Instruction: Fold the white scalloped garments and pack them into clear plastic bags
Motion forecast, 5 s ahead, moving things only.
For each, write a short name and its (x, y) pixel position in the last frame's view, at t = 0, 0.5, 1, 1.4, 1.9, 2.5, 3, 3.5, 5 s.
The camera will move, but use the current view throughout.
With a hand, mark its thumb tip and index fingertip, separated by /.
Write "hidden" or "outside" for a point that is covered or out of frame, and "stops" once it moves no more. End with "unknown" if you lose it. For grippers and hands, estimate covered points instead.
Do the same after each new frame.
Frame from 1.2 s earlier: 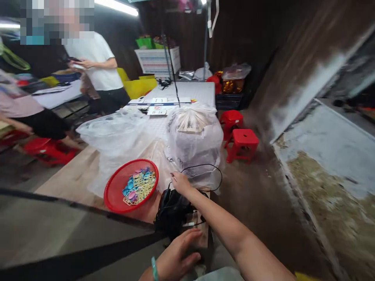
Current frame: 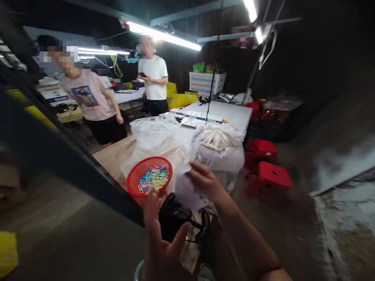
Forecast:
white scalloped garment: (187, 187) outside (34, 201) (75, 154) (95, 134) (101, 134) (129, 120) (171, 143) (163, 130)
left hand: (181, 219)/(156, 196) outside (35, 189)/(49, 188) (78, 153)/(84, 155) (108, 142)/(113, 145) (110, 141)/(116, 141) (143, 133)/(147, 133) (165, 151)/(167, 149) (166, 134)/(168, 136)
right hand: (180, 188)/(175, 189) outside (67, 193)/(75, 184) (91, 155)/(96, 155) (105, 143)/(108, 147) (114, 143)/(119, 145) (158, 139)/(160, 139) (182, 162)/(182, 161) (169, 144)/(170, 146)

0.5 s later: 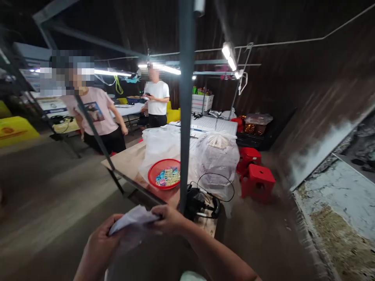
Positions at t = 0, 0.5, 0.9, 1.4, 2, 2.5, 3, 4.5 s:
white scalloped garment: (134, 224) (101, 180) (116, 151) (123, 139) (127, 139) (155, 128) (180, 148) (176, 137)
left hand: (132, 222)/(128, 221) (100, 172)/(105, 173) (112, 153)/(116, 155) (129, 147)/(133, 149) (129, 146)/(134, 146) (160, 139)/(162, 139) (174, 156)/(174, 155) (176, 141)/(178, 142)
right hand: (147, 229)/(153, 223) (120, 177)/(121, 172) (125, 154)/(127, 154) (129, 147)/(130, 151) (136, 147)/(138, 149) (174, 143)/(175, 143) (189, 164)/(189, 163) (180, 148)/(180, 150)

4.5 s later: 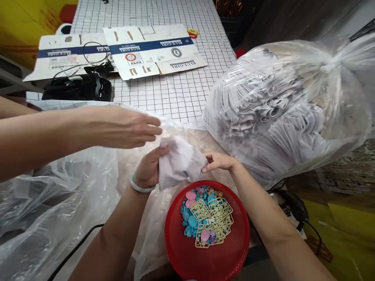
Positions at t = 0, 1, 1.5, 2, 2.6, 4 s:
white scalloped garment: (180, 162) (186, 150) (189, 149) (182, 147) (181, 146) (176, 156)
left hand: (171, 149)/(178, 147) (168, 144)/(168, 145) (174, 147)/(177, 140) (162, 141)/(163, 137) (161, 153)/(163, 153) (149, 152)/(147, 153)
right hand: (205, 169)/(198, 163) (204, 148)/(200, 146) (203, 149)/(202, 147) (202, 142)/(201, 138) (207, 152)/(205, 150) (203, 146)/(206, 140)

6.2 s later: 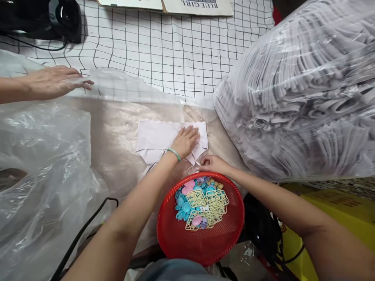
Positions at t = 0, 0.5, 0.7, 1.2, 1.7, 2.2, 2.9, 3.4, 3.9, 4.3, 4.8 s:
white scalloped garment: (171, 140) (172, 140) (172, 140) (176, 140) (176, 143) hidden hidden outside outside outside outside
knotted plastic bag full of garments: (302, 98) (302, 98) (302, 98) (302, 98) (302, 98) (302, 98) (302, 98) (302, 98) (302, 98) (293, 119) (289, 122)
left hand: (196, 143)/(198, 135) (199, 145)/(201, 131) (198, 145)/(200, 131) (174, 138)/(170, 127) (148, 132)/(142, 134) unknown
right hand: (198, 168)/(203, 166) (212, 177)/(211, 174) (213, 178)/(207, 175) (218, 158)/(214, 158) (204, 130)/(208, 133) outside outside outside outside outside outside

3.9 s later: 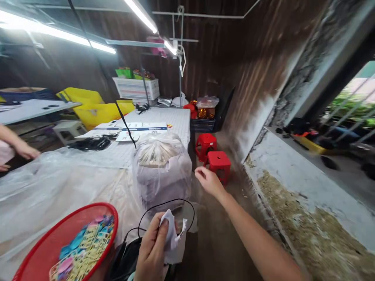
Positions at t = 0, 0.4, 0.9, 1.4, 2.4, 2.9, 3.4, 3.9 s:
white scalloped garment: (172, 233) (167, 186) (161, 148) (159, 147) (159, 138) (155, 139) (159, 147) (155, 139)
knotted plastic bag full of garments: (162, 170) (162, 171) (164, 174) (166, 164) stops
left hand: (166, 224)/(169, 221) (162, 175)/(164, 179) (162, 145)/(155, 145) (163, 144)/(155, 146) (161, 137)/(155, 138) (156, 139)/(156, 140) (161, 145)/(152, 146) (155, 134)/(154, 138)
right hand: (194, 175)/(192, 175) (160, 135)/(165, 135) (154, 138)/(158, 139) (156, 106)/(157, 115) (150, 122)/(146, 121) (158, 119)/(153, 116) (155, 115)/(156, 123) (162, 135)/(157, 135)

